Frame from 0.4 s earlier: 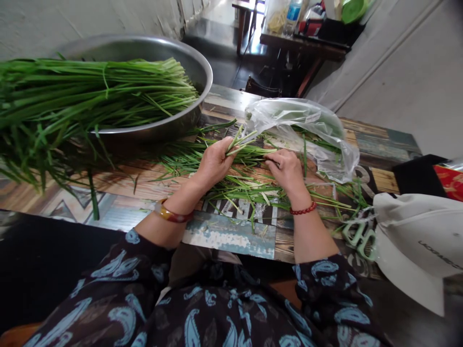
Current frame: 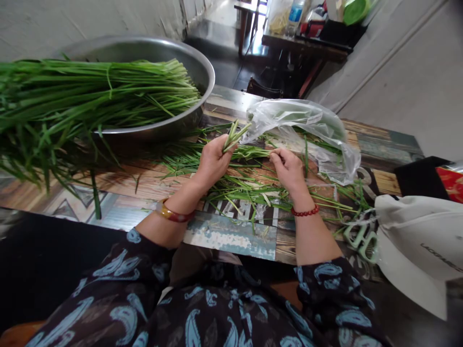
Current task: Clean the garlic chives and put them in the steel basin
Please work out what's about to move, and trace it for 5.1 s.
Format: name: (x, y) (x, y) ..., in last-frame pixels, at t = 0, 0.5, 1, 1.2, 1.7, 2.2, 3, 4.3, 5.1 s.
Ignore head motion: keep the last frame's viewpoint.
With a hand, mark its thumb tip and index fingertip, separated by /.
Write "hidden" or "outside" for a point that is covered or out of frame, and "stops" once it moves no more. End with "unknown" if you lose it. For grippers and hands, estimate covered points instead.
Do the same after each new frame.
small bunch of garlic chives: (231, 141) (218, 133) (210, 130) (228, 139) (247, 163) (238, 147) (230, 141) (232, 143) (243, 159)
left hand: (236, 144)/(228, 156) (224, 132)/(223, 144) (214, 128)/(217, 136) (230, 140)/(231, 147) (244, 169)/(243, 175) (239, 154)/(237, 160) (238, 142)/(236, 153) (237, 148)/(227, 158) (250, 163)/(236, 171)
right hand: (273, 153)/(269, 159) (286, 144)/(279, 159) (271, 155)/(268, 157) (268, 156)/(265, 158) (264, 158)/(259, 160) (280, 154)/(274, 153) (273, 153)/(270, 158) (277, 155)/(274, 154) (260, 159)/(262, 143)

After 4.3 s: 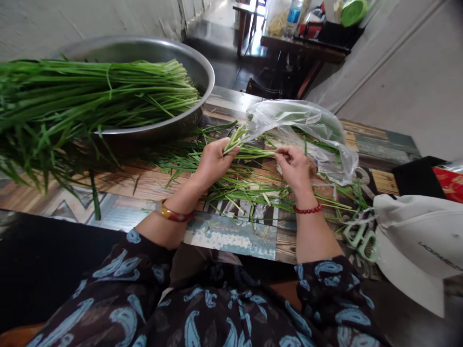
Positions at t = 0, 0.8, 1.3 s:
small bunch of garlic chives: (231, 144) (243, 159) (239, 151)
left hand: (237, 148)/(227, 158) (250, 163)/(236, 171) (244, 156)/(231, 165)
right hand: (277, 155)/(274, 154) (260, 159)/(262, 143) (283, 151)/(281, 147)

